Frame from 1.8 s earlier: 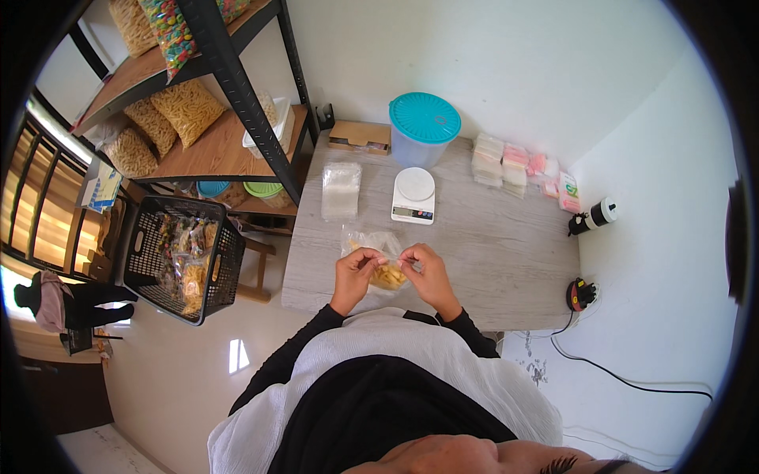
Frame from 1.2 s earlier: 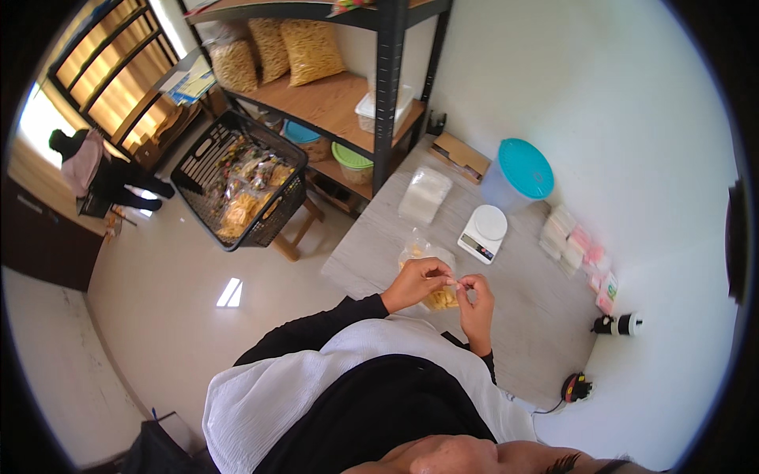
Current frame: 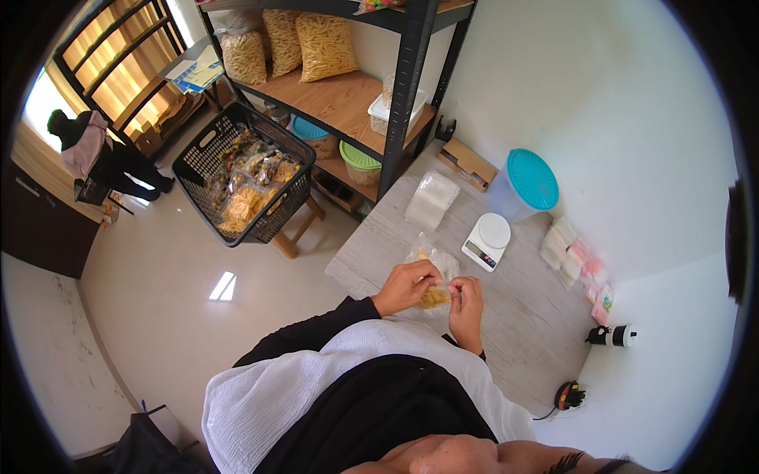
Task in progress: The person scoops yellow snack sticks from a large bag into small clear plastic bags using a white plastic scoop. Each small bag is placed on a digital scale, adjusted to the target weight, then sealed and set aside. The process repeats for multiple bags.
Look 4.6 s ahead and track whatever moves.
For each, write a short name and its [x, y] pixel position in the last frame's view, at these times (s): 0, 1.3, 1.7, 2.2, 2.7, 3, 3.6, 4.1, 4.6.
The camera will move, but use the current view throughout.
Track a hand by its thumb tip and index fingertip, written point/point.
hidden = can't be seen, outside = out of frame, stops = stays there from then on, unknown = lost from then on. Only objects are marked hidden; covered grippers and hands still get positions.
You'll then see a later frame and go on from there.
large crumpled clear snack bag: [433, 263] [441, 277] [444, 270] [451, 266] [454, 267] [453, 272] [458, 266] stops
translucent white plastic scoop: hidden [437, 295] [445, 279] [451, 287] [449, 281] [454, 286] hidden hidden hidden
small clear plastic zip bag: hidden hidden hidden hidden hidden hidden hidden [428, 203] [444, 202]
left hand: [431, 279]/[434, 279] [429, 280]/[425, 246] [405, 268]/[415, 241] [404, 267]/[410, 244] [409, 267]/[414, 245] [418, 274]/[412, 250] [386, 249]/[380, 245] [374, 263]/[369, 259] [388, 256]/[383, 243]
right hand: [449, 288]/[454, 285] [436, 307]/[444, 302] [456, 299]/[463, 295] [462, 300]/[468, 297] [459, 293]/[465, 290] [466, 296]/[472, 292] [472, 254]/[475, 249] [445, 199]/[452, 191] [458, 199]/[461, 197]

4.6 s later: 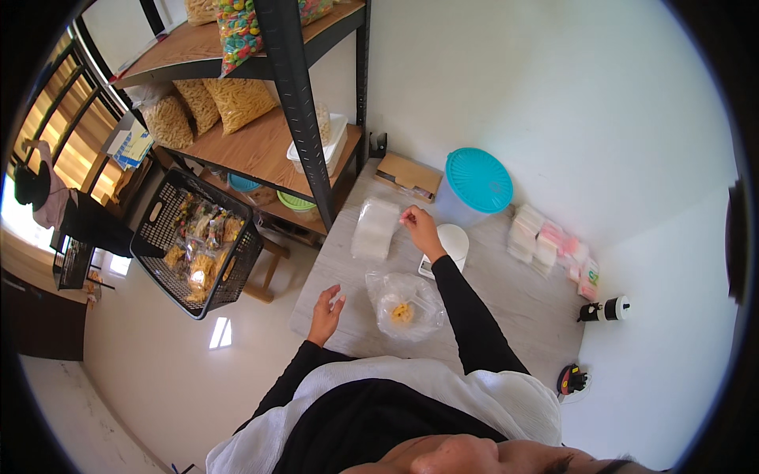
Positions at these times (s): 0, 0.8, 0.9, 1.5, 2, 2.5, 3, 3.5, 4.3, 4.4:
small clear plastic zip bag: [389, 228] [392, 315] [392, 315] [385, 325] [383, 335] [370, 318] [368, 311] [373, 318] [378, 321] [380, 320]
left hand: [344, 298]/[337, 285] [391, 320]/[400, 310] [391, 320]/[400, 314] [389, 321]/[390, 318] [378, 359]/[399, 316] [380, 342]/[387, 311] [378, 326]/[375, 305] [382, 326]/[380, 312] [388, 329]/[388, 308] [389, 330]/[389, 309]
right hand: [403, 221]/[406, 217] [415, 313]/[416, 306] [415, 318]/[417, 308] [403, 335]/[403, 329] [400, 352]/[399, 352] [435, 309]/[436, 304] [430, 306]/[435, 301] [434, 312]/[437, 309] [432, 326]/[433, 320] [432, 326]/[432, 320]

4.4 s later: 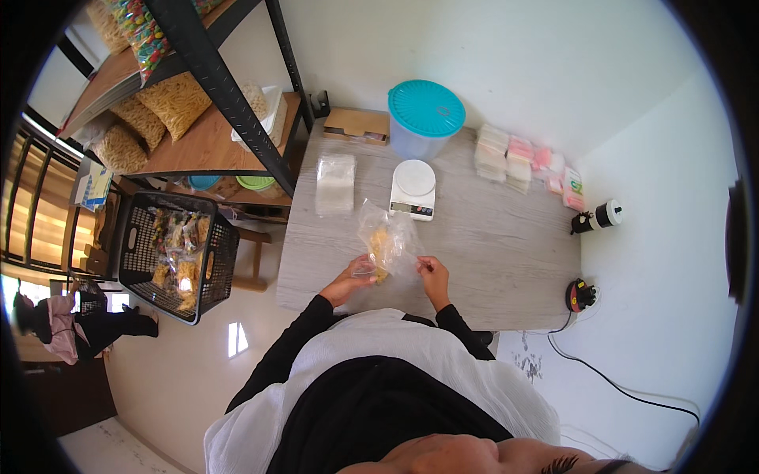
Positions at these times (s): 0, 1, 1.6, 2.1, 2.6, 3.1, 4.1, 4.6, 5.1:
translucent white plastic scoop: [400, 252] [455, 243] [395, 258] [443, 233] [405, 240] [409, 240] [403, 251] [408, 241] [403, 254]
small clear plastic zip bag: [363, 271] [368, 258] [378, 261] [362, 258] [362, 273] [347, 285] [343, 260] [345, 266] [363, 267]
left hand: [374, 278]/[370, 258] [379, 270]/[368, 244] [392, 277]/[380, 245] [378, 268]/[364, 248] [378, 263]/[372, 250] [368, 280]/[363, 264] [353, 244]/[351, 236] [357, 255]/[353, 245] [370, 251]/[373, 244]
right hand: [420, 265]/[418, 259] [487, 250]/[482, 246] [425, 254]/[420, 243] [469, 234]/[465, 228] [425, 246]/[423, 241] [428, 247]/[424, 241] [424, 260]/[421, 255] [425, 253]/[424, 245] [419, 263]/[415, 257]

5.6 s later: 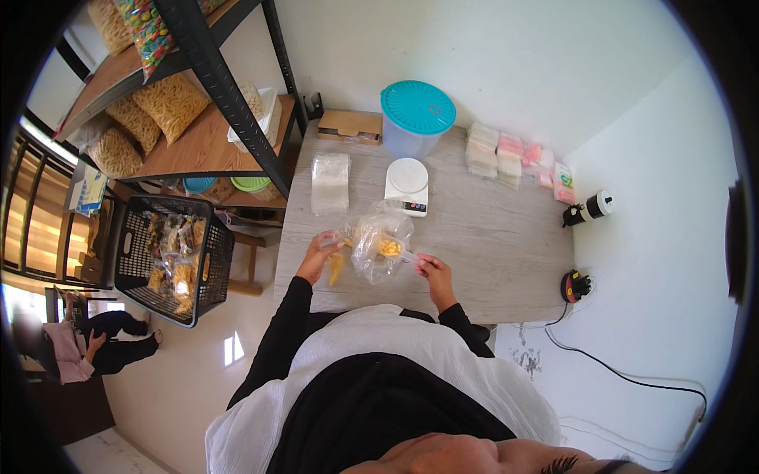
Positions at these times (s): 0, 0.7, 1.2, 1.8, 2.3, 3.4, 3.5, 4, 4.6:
large crumpled clear snack bag: [379, 243] [380, 236] [380, 236] [380, 236] [384, 240] [375, 260] stops
translucent white plastic scoop: [396, 251] [408, 251] [395, 243] [394, 243] [391, 254] [398, 256] [394, 256] [371, 259] [421, 257]
small clear plastic zip bag: [336, 260] [358, 261] [350, 259] [350, 273] [358, 262] [345, 263] [348, 264] [364, 257] [336, 260]
left hand: [340, 245]/[335, 233] [370, 274]/[359, 245] [366, 269]/[351, 247] [359, 260]/[353, 250] [358, 239]/[364, 235] [354, 280]/[345, 257] [359, 279]/[351, 256] [376, 276]/[369, 248] [345, 264]/[338, 244]
right hand: [422, 261]/[418, 256] [451, 243]/[443, 239] [427, 253]/[417, 241] [410, 258]/[405, 245] [406, 260]/[402, 256] [445, 245]/[438, 244] [436, 241]/[428, 241] [394, 247]/[384, 240] [449, 259]/[444, 251]

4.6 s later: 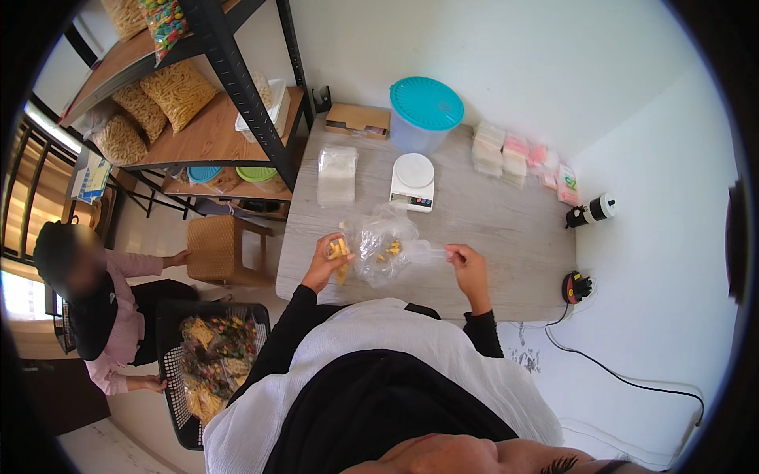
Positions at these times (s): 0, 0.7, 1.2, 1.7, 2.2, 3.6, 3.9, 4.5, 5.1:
large crumpled clear snack bag: [383, 245] [383, 245] [383, 245] [383, 245] [383, 245] [434, 248] [433, 248] [426, 247] [415, 250]
translucent white plastic scoop: [425, 251] [409, 238] [427, 241] [430, 254] [423, 254] [433, 250] [438, 252] [430, 251] [424, 254]
small clear plastic zip bag: [339, 254] [339, 243] [349, 224] [363, 218] [356, 216] stops
left hand: [349, 257]/[342, 237] [346, 240]/[343, 227] [354, 219]/[349, 213] [361, 209]/[360, 200] [386, 236]/[361, 203] [376, 250]/[375, 220] [375, 245]/[375, 217] [376, 251]/[375, 223] [388, 259]/[384, 231]
right hand: [453, 254]/[448, 246] [419, 240]/[418, 236] [442, 246]/[440, 243] [446, 255]/[444, 252] [440, 260]/[439, 255] [444, 265]/[446, 259] [447, 265]/[450, 260] [449, 265]/[452, 259] [443, 266]/[442, 262]

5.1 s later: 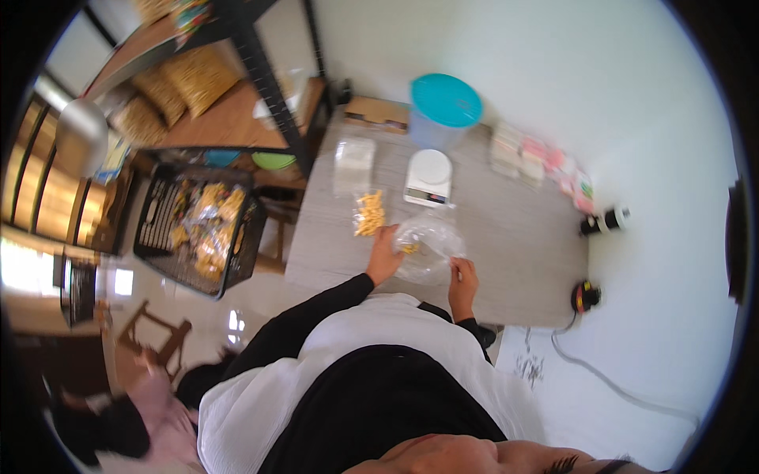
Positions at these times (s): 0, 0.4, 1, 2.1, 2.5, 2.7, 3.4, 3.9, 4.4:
translucent white plastic scoop: [435, 250] [446, 256] [443, 260] [432, 261] [427, 256] [424, 250] [425, 259] [436, 266] [444, 264]
left hand: [399, 253]/[396, 225] [420, 252]/[409, 226] [401, 245]/[393, 233] [410, 242]/[406, 226] [399, 235]/[395, 225] [391, 231]/[389, 224] [402, 238]/[398, 231] [382, 230]/[371, 218] [388, 215]/[366, 204]
right hand: [453, 264]/[453, 260] [455, 262]/[456, 258] [451, 265]/[453, 262] [442, 269]/[442, 267] [441, 268]/[440, 267] [445, 265]/[445, 262] [442, 266]/[440, 263] [468, 271]/[463, 269] [478, 271]/[473, 269]

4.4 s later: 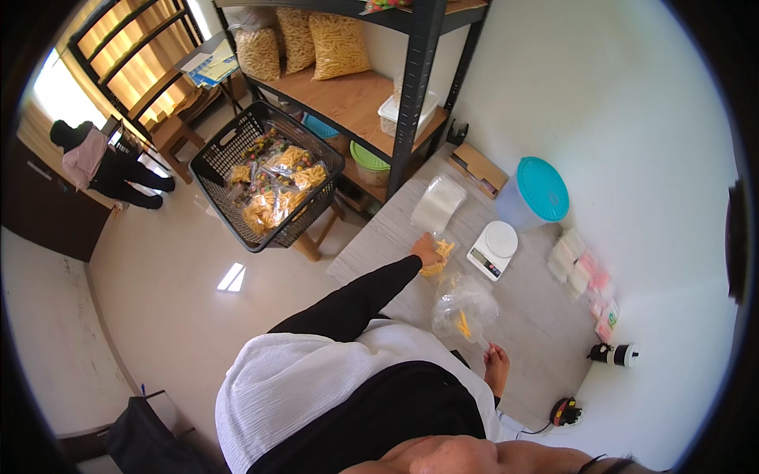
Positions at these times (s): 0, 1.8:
translucent white plastic scoop: [468, 328] [474, 352]
small clear plastic zip bag: [438, 255] [443, 276]
left hand: [444, 261]/[430, 242] [435, 280]/[451, 251]
right hand: [493, 348]/[489, 345] [495, 369]/[492, 365]

